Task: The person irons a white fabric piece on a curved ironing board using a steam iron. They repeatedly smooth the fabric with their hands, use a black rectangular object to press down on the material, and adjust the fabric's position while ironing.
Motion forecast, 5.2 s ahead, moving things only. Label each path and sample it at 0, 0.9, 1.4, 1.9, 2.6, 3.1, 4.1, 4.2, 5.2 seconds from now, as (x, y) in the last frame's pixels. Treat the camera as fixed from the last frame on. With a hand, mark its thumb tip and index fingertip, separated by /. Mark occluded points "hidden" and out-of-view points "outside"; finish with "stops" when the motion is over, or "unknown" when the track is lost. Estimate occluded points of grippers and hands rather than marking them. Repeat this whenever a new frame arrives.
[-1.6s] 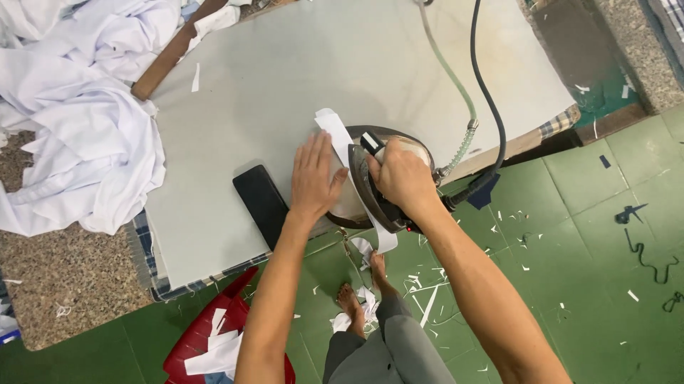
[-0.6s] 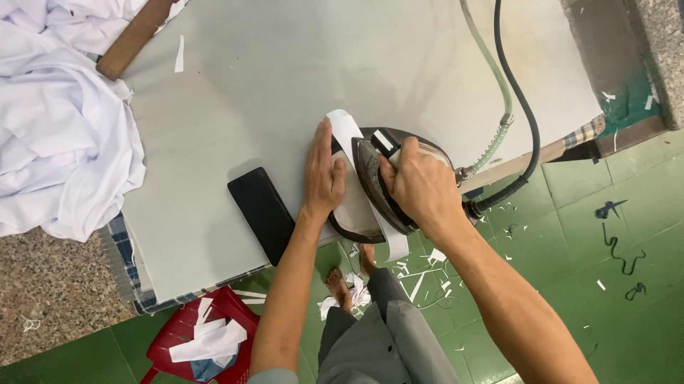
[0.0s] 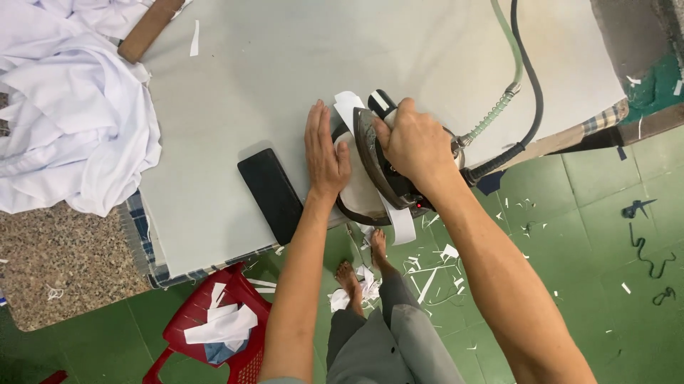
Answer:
steam iron: (395, 158) (408, 193) (396, 158) (393, 140) (416, 211) (451, 231) (509, 94) (508, 89) (519, 91)
black rectangular block: (271, 195) (271, 195) (271, 195) (271, 195) (271, 195) (271, 195) (291, 215) (309, 210) (365, 160)
white fabric strip: (375, 181) (367, 165) (371, 175) (373, 179) (370, 162) (379, 172) (378, 175) (378, 175) (362, 191)
left hand: (344, 142)/(328, 106) (346, 131)/(346, 112) (342, 131)/(339, 111) (339, 129)/(335, 110) (342, 130)/(352, 115) (344, 131)/(353, 117) (310, 206)/(272, 196) (331, 199)/(287, 186) (390, 147)/(363, 123)
right hand: (377, 123)/(403, 125) (391, 172)/(417, 170) (382, 139)/(406, 133) (370, 100)/(399, 104) (395, 189)/(423, 189) (425, 253)/(444, 234) (491, 83)/(505, 55) (505, 118)/(515, 73) (398, 246)/(409, 238)

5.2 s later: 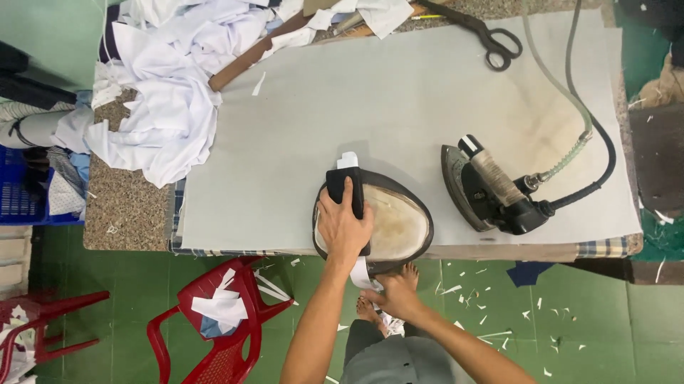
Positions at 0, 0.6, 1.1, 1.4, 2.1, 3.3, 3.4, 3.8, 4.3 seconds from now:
steam iron: (493, 192) (493, 192) (493, 192) (493, 192) (493, 192) (493, 192) (493, 192) (491, 190) (475, 206)
black rectangular block: (348, 209) (352, 233) (336, 191) (292, 155) stops
white fabric strip: (356, 235) (355, 233) (358, 232) (355, 228) (348, 234) (352, 225) (353, 224) (356, 232) (346, 246)
left hand: (365, 205)/(347, 179) (368, 233)/(353, 209) (353, 187)/(339, 163) (359, 232)/(348, 209) (367, 273)/(361, 246) (381, 241)/(361, 210) (381, 241)/(361, 209) (380, 245)/(360, 209) (357, 263)/(358, 204)
right hand: (364, 294)/(379, 291) (377, 272)/(385, 283) (372, 279)/(385, 285) (361, 285)/(376, 289) (401, 197)/(378, 185) (378, 196)/(370, 199) (396, 197)/(386, 192) (504, 232)/(516, 195) (453, 197)/(466, 169)

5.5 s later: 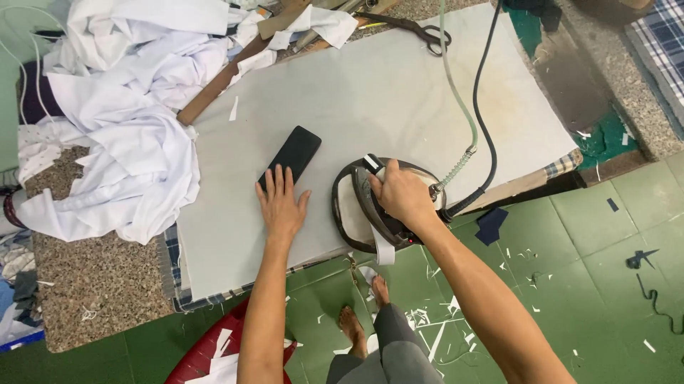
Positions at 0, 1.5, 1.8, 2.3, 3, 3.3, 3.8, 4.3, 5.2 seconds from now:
steam iron: (393, 203) (391, 201) (391, 205) (392, 204) (389, 200) (389, 188) (402, 172) (424, 170) (484, 132)
black rectangular block: (290, 161) (250, 217) (250, 217) (261, 230) (365, 265) (379, 255) (383, 252) (383, 227) (372, 175)
left hand: (309, 192)/(291, 170) (410, 247)/(363, 197) (294, 211)/(256, 193) (284, 228)/(262, 215) (385, 267)/(376, 243) (395, 258)/(379, 236) (397, 256)/(381, 239) (396, 229)/(373, 216) (381, 167)/(362, 155)
right hand: (371, 177)/(391, 179) (369, 181)/(386, 166) (369, 181)/(386, 167) (369, 185)/(388, 175) (359, 195)/(378, 186) (361, 203)/(362, 180) (379, 185)/(381, 170) (402, 179)/(406, 165) (456, 160)/(460, 154)

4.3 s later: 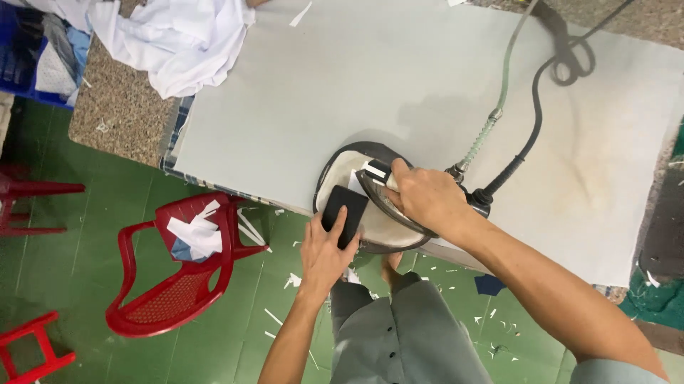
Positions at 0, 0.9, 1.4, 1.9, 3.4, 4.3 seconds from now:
steam iron: (419, 199) (523, 204) (523, 204) (523, 204) hidden hidden
black rectangular block: (338, 224) (364, 170) (362, 173) (357, 190) (289, 103) hidden
white fabric strip: (355, 187) (355, 187) (342, 225) (347, 234) (137, 151) (144, 240)
left hand: (357, 232)/(345, 207) (385, 167)/(375, 143) (384, 170)/(381, 146) (381, 193)/(378, 163) (147, 207)/(154, 202) (172, 275)/(171, 284)
right hand: (389, 193)/(406, 182) (468, 210)/(474, 209) (339, 243)/(343, 249) (364, 240)/(364, 242) (171, 159)/(182, 160) (186, 226)/(183, 206)

